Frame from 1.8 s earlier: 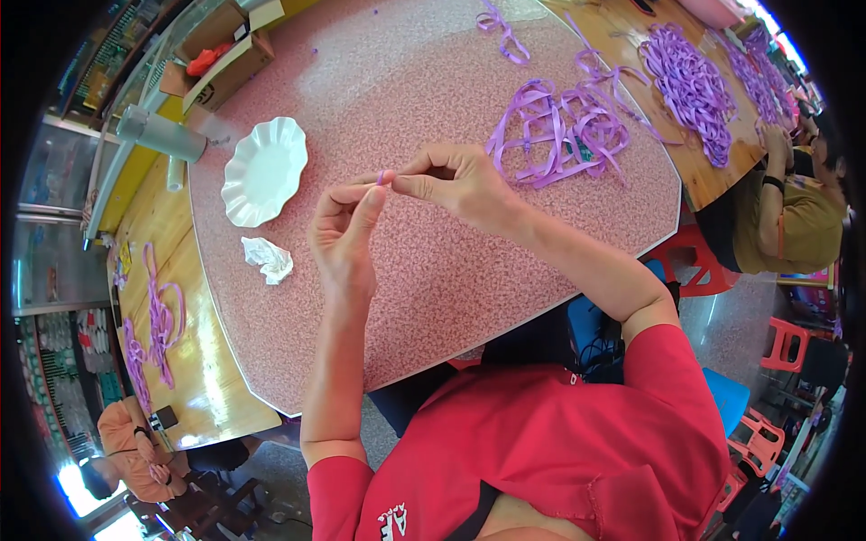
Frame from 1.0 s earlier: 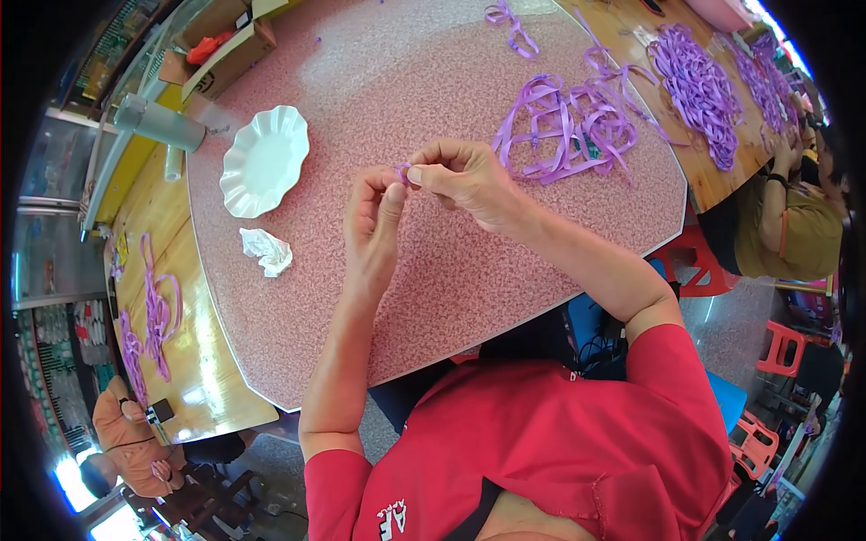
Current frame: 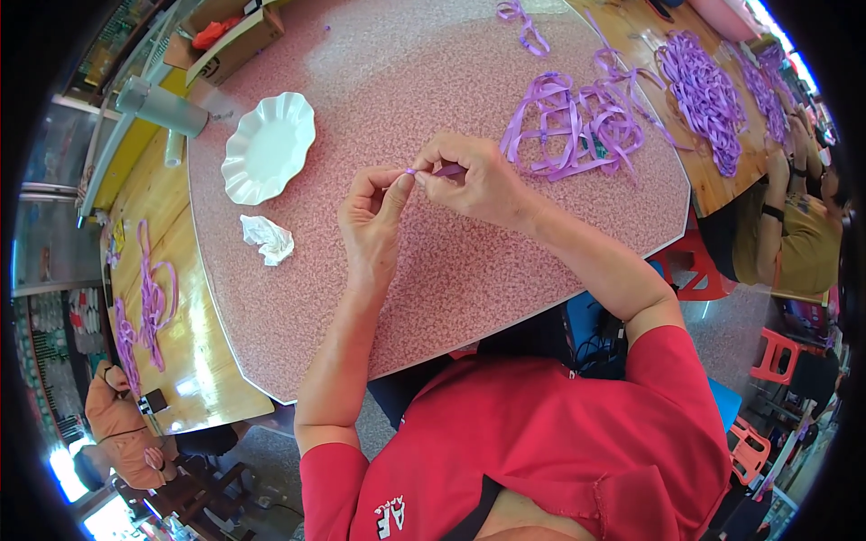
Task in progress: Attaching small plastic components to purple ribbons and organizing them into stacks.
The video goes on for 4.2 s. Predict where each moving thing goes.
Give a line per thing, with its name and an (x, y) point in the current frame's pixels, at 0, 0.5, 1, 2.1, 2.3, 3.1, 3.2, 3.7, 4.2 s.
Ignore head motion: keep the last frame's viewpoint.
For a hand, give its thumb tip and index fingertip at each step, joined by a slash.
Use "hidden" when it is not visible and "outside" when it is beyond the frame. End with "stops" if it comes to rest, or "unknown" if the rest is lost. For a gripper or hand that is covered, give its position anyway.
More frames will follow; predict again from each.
left hand: (408, 180)/(405, 174) (412, 179)/(404, 173) (411, 181)/(405, 175) (409, 185)/(413, 187) (416, 186)/(416, 190) (406, 177)/(414, 193) (408, 180)/(414, 191) (410, 185)/(405, 181) (412, 185)/(407, 180)
right hand: (427, 179)/(422, 169) (425, 172)/(423, 169) (423, 173)/(421, 169) (442, 141)/(442, 138) (425, 167)/(422, 155) (427, 190)/(423, 179) (429, 187)/(427, 178) (430, 159)/(427, 157) (419, 175)/(422, 180)

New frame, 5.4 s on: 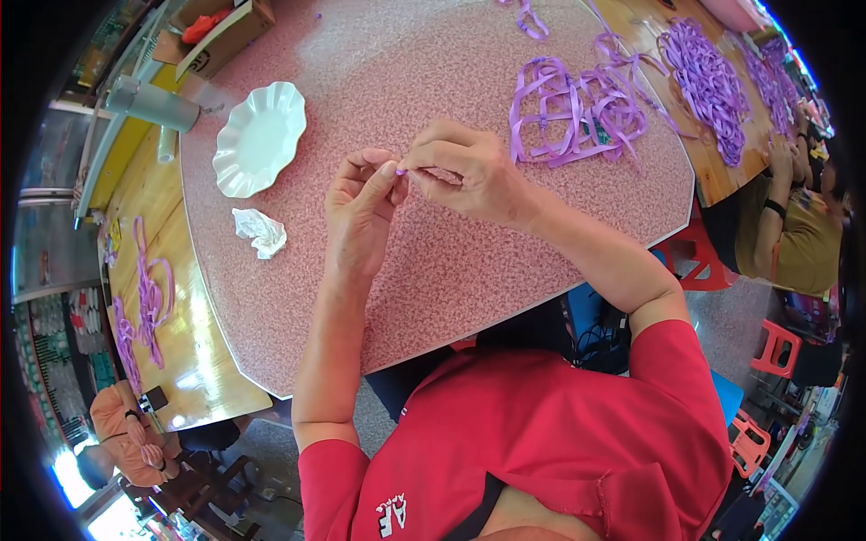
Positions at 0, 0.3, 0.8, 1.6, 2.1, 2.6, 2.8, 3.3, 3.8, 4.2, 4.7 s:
purple ribbon strand: (403, 170) (406, 167) (412, 162) (404, 160) (406, 150) (409, 153) (409, 153) (399, 166) (406, 157) (398, 162) (409, 171)
left hand: (387, 165)/(385, 153) (402, 168)/(386, 142) (402, 169)/(371, 136) (402, 167)/(382, 136) (408, 167)/(404, 163) (412, 173)/(404, 174) (407, 175)/(403, 177) (378, 162)/(387, 161) (375, 160)/(368, 144) (394, 169)/(377, 145) (389, 167)/(404, 176)
right hand: (417, 173)/(410, 163) (418, 170)/(418, 162) (415, 170)/(415, 157) (413, 161)/(413, 161) (416, 151)/(409, 151) (413, 158)/(409, 156) (415, 155)/(409, 150) (411, 170)/(406, 162) (419, 164)/(411, 150) (415, 162)/(402, 151) (419, 173)/(413, 161)

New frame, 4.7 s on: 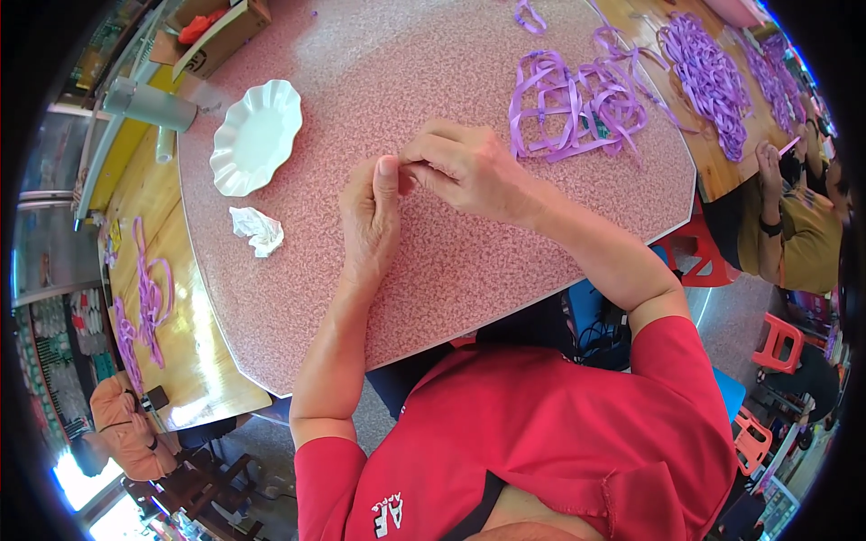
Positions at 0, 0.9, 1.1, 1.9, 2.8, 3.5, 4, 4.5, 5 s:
purple ribbon strand: (405, 166) (409, 158) (381, 150) (397, 162) (404, 168) (402, 157) (402, 157) (403, 149) (399, 171)
left hand: (384, 162)/(401, 172) (400, 171)/(392, 164) (383, 169)/(376, 160) (404, 179)/(403, 174) (408, 187)/(409, 181) (398, 171)/(391, 164) (378, 159)/(379, 152) (402, 163)/(401, 156) (379, 158)/(393, 161)
right hand: (415, 168)/(409, 157) (419, 137)/(410, 132) (405, 154)/(401, 154) (399, 162)/(408, 171) (405, 173)/(417, 182) (414, 157)/(407, 159) (415, 162)/(409, 153) (415, 153)/(407, 148) (418, 171)/(407, 161)

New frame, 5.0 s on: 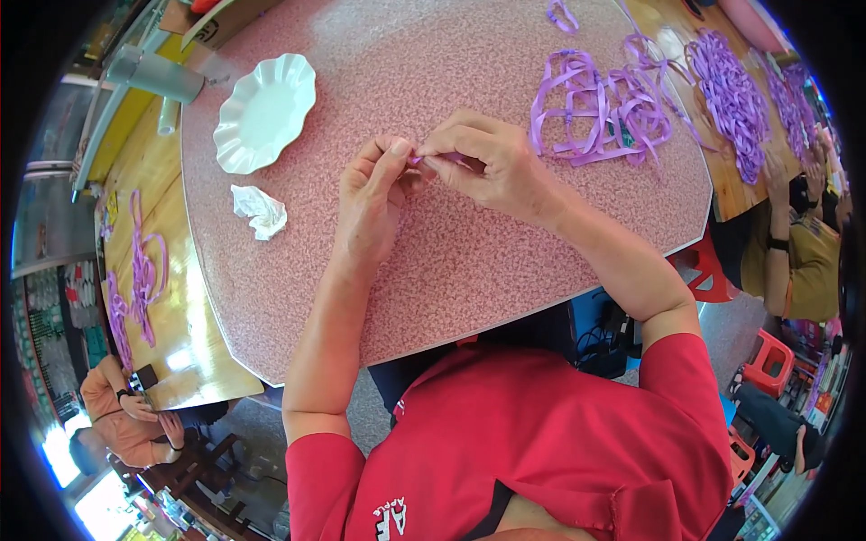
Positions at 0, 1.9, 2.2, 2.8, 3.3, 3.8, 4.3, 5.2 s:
purple ribbon strand: (417, 160) (428, 141) (422, 142) (447, 161) (430, 139) (427, 138) (449, 139) (429, 169)
left hand: (397, 144)/(411, 147) (421, 148)/(411, 148) (423, 155)/(411, 156) (417, 154)/(415, 151) (422, 159)/(419, 147) (422, 153)/(416, 141) (421, 151)/(414, 143) (426, 180)/(423, 170)
right hand: (437, 161)/(428, 150) (440, 132)/(430, 139) (433, 142)/(429, 137) (431, 144)/(428, 157) (434, 135)/(434, 147) (434, 142)/(428, 140) (442, 148)/(440, 138) (440, 171)/(443, 168)

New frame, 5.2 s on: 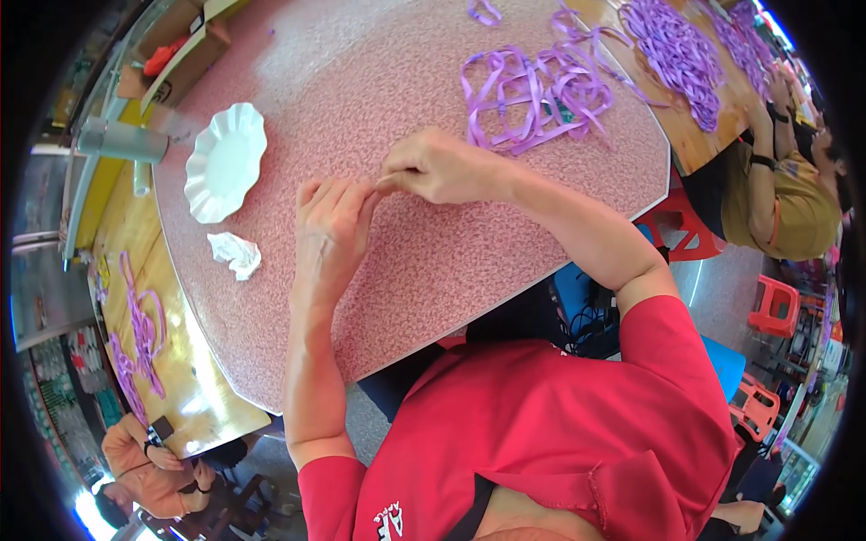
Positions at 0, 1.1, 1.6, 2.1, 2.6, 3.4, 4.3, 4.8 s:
purple ribbon strand: (377, 187) (378, 248) (390, 243) (392, 240) (397, 238) (412, 196) (381, 136) (400, 140)
left hand: (376, 197)/(371, 189) (290, 252)/(283, 243) (232, 249)/(199, 239) outside/(381, 166) outside/(758, 309) (381, 219)/(365, 214) (316, 202)/(329, 197) (288, 241)/(293, 238)
right hand: (389, 186)/(392, 182) (393, 234)/(393, 227) (382, 227)/(400, 214) (389, 222)/(398, 216) (389, 216)/(399, 210) (410, 173)/(402, 167) (602, 21)/(586, 10) (548, 63)/(553, 63)

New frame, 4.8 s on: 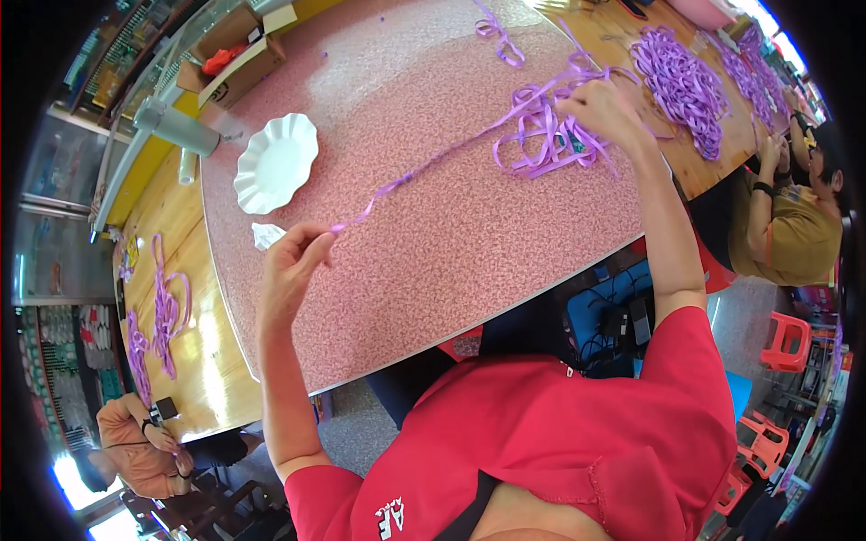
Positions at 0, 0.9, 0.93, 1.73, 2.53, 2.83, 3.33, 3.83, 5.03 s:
purple ribbon strand: (433, 162) (402, 230) (392, 222) (429, 207) (432, 212) (440, 209) (415, 215) (425, 203) (407, 228)
left hand: (330, 237)/(333, 237) (375, 230)/(376, 240) (371, 230)/(373, 240) (391, 202)/(413, 229) (388, 213)/(409, 219) (406, 215)/(416, 227) (401, 233)/(401, 227) (402, 220)/(397, 214) (374, 208)/(392, 209)
right hand: (560, 101)/(564, 101) (400, 235)/(392, 224) (401, 230)/(396, 221) (420, 217)/(416, 212) (426, 220)/(420, 212) (429, 220)/(420, 210) (424, 202)/(415, 197) (422, 210)/(415, 203) (412, 234)/(408, 227)

